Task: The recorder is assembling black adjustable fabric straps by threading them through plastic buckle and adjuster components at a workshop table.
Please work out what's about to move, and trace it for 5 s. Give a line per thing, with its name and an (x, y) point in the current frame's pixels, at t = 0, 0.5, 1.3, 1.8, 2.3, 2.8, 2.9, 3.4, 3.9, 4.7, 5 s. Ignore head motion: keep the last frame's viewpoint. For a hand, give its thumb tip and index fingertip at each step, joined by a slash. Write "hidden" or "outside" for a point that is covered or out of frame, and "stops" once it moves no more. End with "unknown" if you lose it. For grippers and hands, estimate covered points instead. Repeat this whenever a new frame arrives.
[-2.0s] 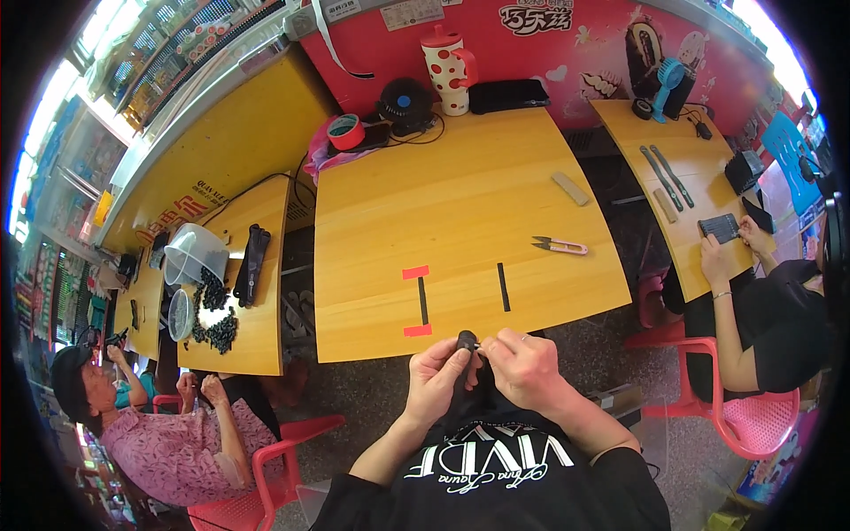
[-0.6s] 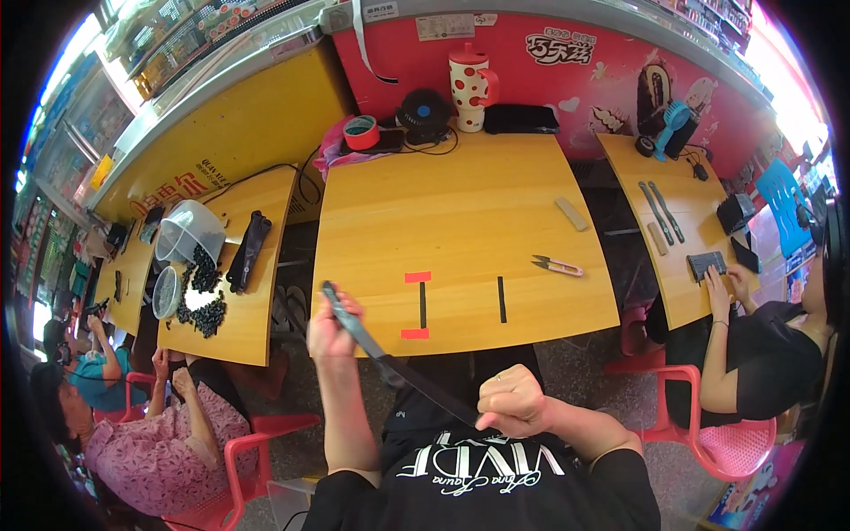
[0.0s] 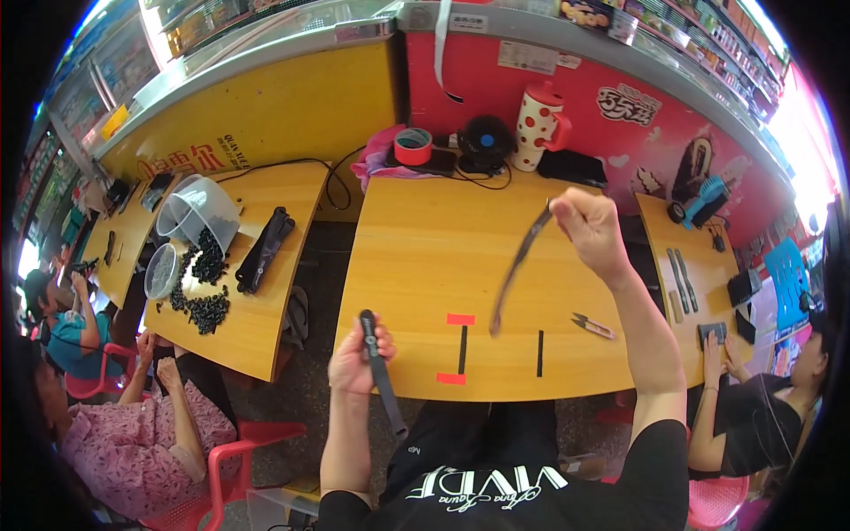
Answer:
stack of black straps: (381, 374) (391, 377) (389, 380) (481, 406) (511, 420) (509, 420) (510, 417) (521, 417) (531, 405) (494, 409) (504, 412)
black strap with white logo: (517, 263) (415, 228) stops
small thin metal pick: hidden hidden (432, 190) (515, 366) (542, 385) (540, 385) (539, 386) (542, 384) (542, 385) (542, 386) (533, 382)
left hand: (350, 318)/(373, 317) (362, 342)/(384, 337) (364, 340)/(386, 336) (477, 350)/(501, 356) (517, 362)/(537, 373) (517, 362)/(534, 374) (518, 366)/(532, 375) (530, 379)/(539, 385) (523, 400)/(521, 401) (503, 380)/(515, 375) (513, 384)/(525, 380)
right hand: (551, 203)/(560, 223) (424, 183)/(439, 198) (434, 199)/(438, 203) (522, 377)/(521, 368) (551, 398)/(555, 386) (552, 405)/(556, 383) (549, 405)/(555, 385) (548, 402)/(556, 378) (551, 395)/(565, 383) (551, 395)/(552, 390) (541, 398)/(546, 384)

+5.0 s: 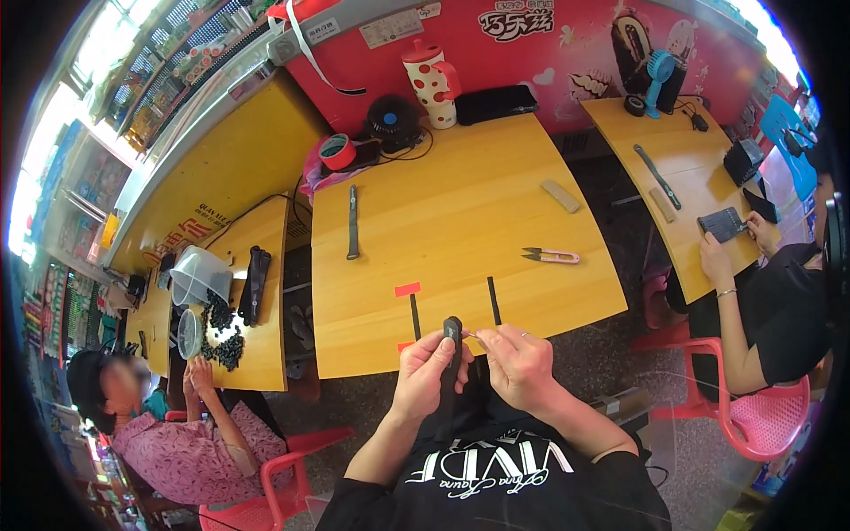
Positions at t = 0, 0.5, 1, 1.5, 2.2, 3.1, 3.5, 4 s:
stack of black straps: (449, 369) (450, 366) (456, 366) (460, 380) (460, 391) (299, 353) (340, 282) (349, 258)
black strap with white logo: hidden hidden hidden hidden hidden (405, 318) (384, 221) (394, 216)
small thin metal pick: (471, 333) (470, 338) (474, 345) hidden hidden (424, 218) (379, 165) hidden
left hand: (449, 340)/(467, 333) (451, 343)/(467, 336) (459, 350)/(472, 344) (460, 342)/(479, 341) (464, 355)/(485, 363) (265, 309)/(284, 305) (318, 236)/(339, 233) (333, 216)/(353, 217)
right hand: (489, 348)/(484, 333) (496, 352)/(483, 335) (489, 356)/(480, 343) (476, 340)/(493, 348) (475, 359)/(497, 357) (427, 225)/(447, 239) (382, 174)/(389, 176) (394, 190)/(395, 167)

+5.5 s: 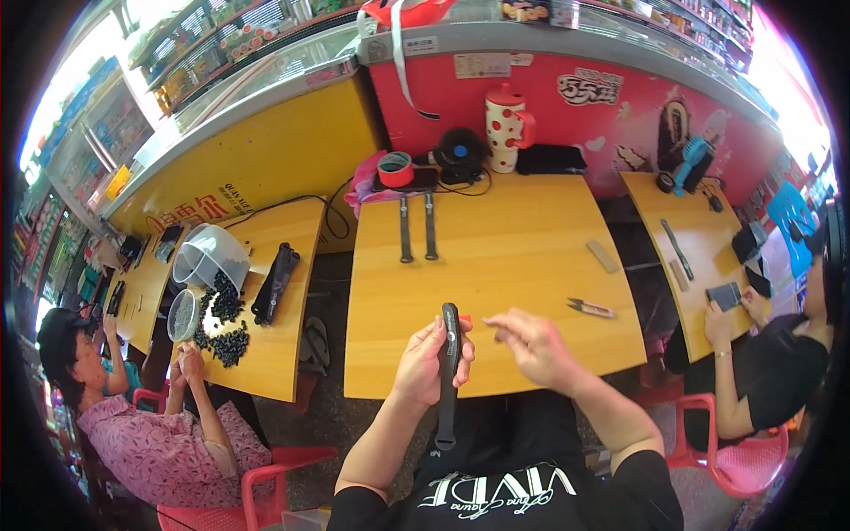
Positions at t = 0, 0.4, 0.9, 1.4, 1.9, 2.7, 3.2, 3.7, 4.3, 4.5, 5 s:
stack of black straps: (449, 376) (495, 416) (497, 427) (502, 428) (513, 418) (470, 397) (476, 387) (484, 408) (431, 372) (375, 336) (385, 322)
black strap with white logo: hidden hidden hidden hidden hidden hidden hidden hidden (475, 424) (465, 416) (526, 433)
small thin metal pick: (487, 324) (526, 387) (528, 406) (526, 430) (516, 403) (499, 362) (503, 367) hidden hidden hidden hidden
left hand: (437, 316)/(468, 324) (494, 375)/(525, 384) (502, 397)/(525, 401) (512, 430)/(516, 433) (516, 412)/(514, 419) (478, 365)/(494, 371) (486, 373)/(492, 374) (493, 372)/(508, 378) (401, 318)/(414, 323) (339, 291)/(351, 293) (355, 269)/(369, 272)
right hand: (504, 331)/(491, 315) (542, 410)/(535, 391) (542, 424)/(537, 414) (536, 444)/(530, 433) (529, 419)/(527, 387) (507, 370)/(510, 363) (505, 373)/(508, 369) (504, 379)/(520, 380) (487, 446)/(510, 436) (504, 451)/(522, 444) (617, 396)/(603, 394)

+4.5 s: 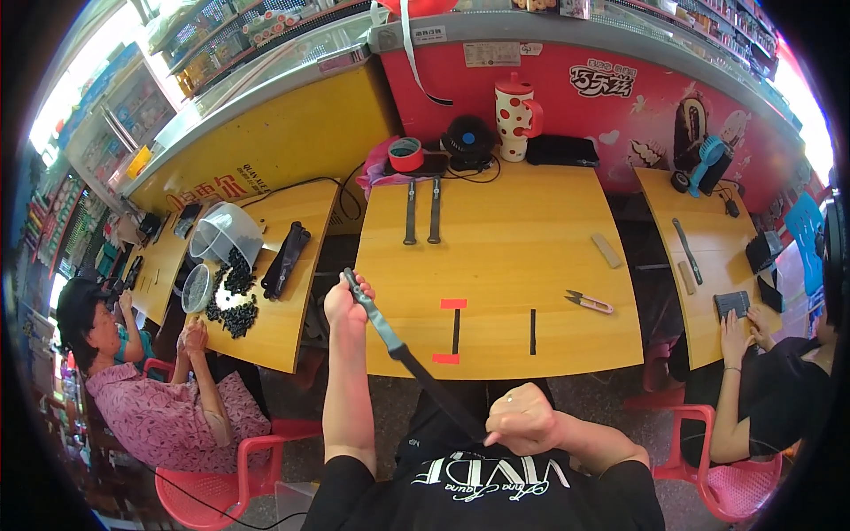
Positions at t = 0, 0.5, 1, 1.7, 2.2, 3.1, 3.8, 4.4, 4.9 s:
stack of black straps: (376, 316) (387, 303) (380, 301) (380, 301) (380, 301) (380, 301) (445, 381) (460, 389) (462, 387)
black strap with white logo: (442, 396) (496, 419) (499, 332) (475, 209) (477, 222) (462, 210) stops
small thin metal pick: hidden hidden (550, 278) (482, 154) (486, 165) (490, 216) (469, 346) (489, 352) (489, 352)
left hand: (343, 270)/(354, 272) (361, 250)/(375, 253) (434, 267)/(442, 257) (495, 288)/(490, 286) (481, 271)/(475, 245) (379, 279)/(364, 275) (445, 333)/(466, 329) (466, 345)/(487, 345) (470, 347)/(488, 348)
right hand: (479, 437)/(497, 431) (588, 392)/(579, 389) (553, 280)/(556, 294) (484, 158)/(489, 167) (482, 180)/(487, 177) (495, 221)/(492, 218) (486, 358)/(478, 346) (510, 367)/(503, 353) (512, 375)/(506, 352)

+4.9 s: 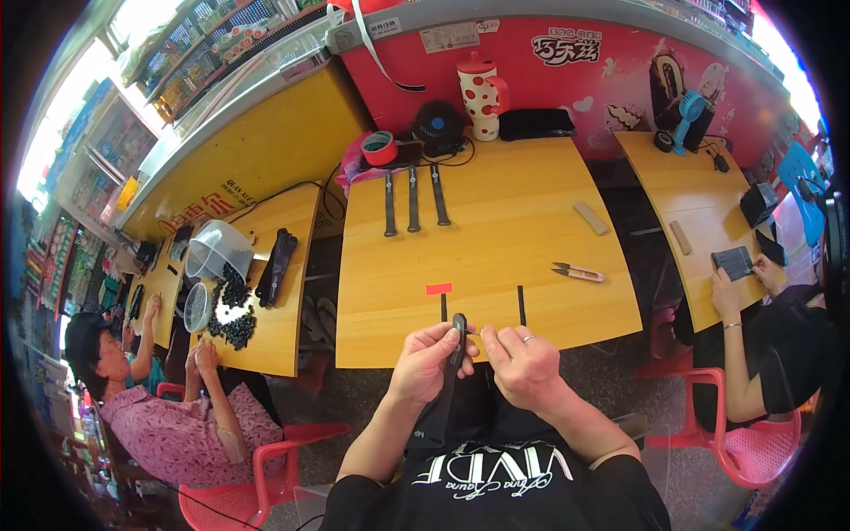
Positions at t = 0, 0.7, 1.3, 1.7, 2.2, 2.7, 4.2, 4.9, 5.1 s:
stack of black straps: (452, 372) (468, 358) (416, 393) (444, 382) (451, 377) (460, 390) (353, 318) (367, 318) (367, 318)
black strap with white logo: hidden hidden hidden hidden hidden hidden (469, 451) (505, 235) (498, 195)
small thin metal pick: (474, 333) hidden hidden (464, 351) (466, 350) hidden hidden (504, 157) (498, 136)
left hand: (454, 330)/(473, 329) (470, 346)/(479, 352) (419, 368)/(432, 368) (442, 350)/(458, 346) (452, 354)/(465, 350) (460, 355)/(479, 353) (322, 279)/(328, 278) (516, 270)/(525, 275) (504, 236)/(490, 219)
right hand: (501, 354)/(490, 331) (494, 358)/(487, 335) (661, 320)/(635, 297) (479, 358)/(476, 349) (488, 360)/(479, 352) (471, 355)/(490, 361) (528, 457)/(542, 430) (505, 168)/(515, 179) (495, 145)/(502, 153)

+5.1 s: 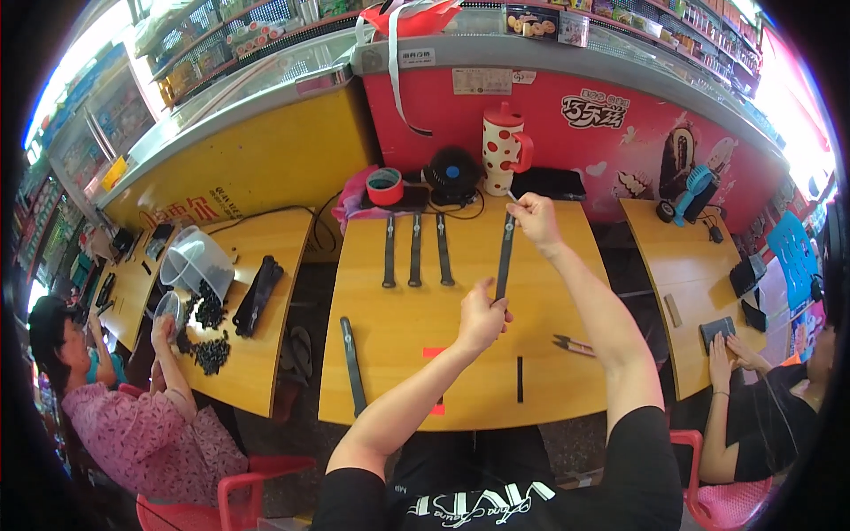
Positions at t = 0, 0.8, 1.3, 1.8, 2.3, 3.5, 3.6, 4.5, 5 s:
stack of black straps: (353, 369) (353, 369) (354, 377) (428, 461) (440, 463) (449, 435) (448, 435) (462, 449) (430, 450)
black strap with white logo: (505, 259) (479, 241) (478, 251) stops
small thin metal pick: (511, 195) (506, 297) (496, 382) (450, 425) (466, 427) (468, 429) (467, 430) (466, 438) (466, 443)
left hand: (506, 301)/(492, 281) (491, 292)/(484, 278) (342, 340)/(330, 342) (424, 420)/(445, 418) (440, 420)/(461, 423) (453, 430)/(459, 430) (453, 430)/(459, 431) (461, 443)/(463, 445) (433, 426)/(446, 427)
right hand: (507, 204)/(513, 213) (492, 205)/(497, 206) (507, 388)/(498, 384) (476, 435)/(468, 429) (491, 449)/(483, 427) (490, 436)/(481, 427) (489, 435)/(479, 427) (473, 444)/(472, 422) (484, 447)/(480, 444)

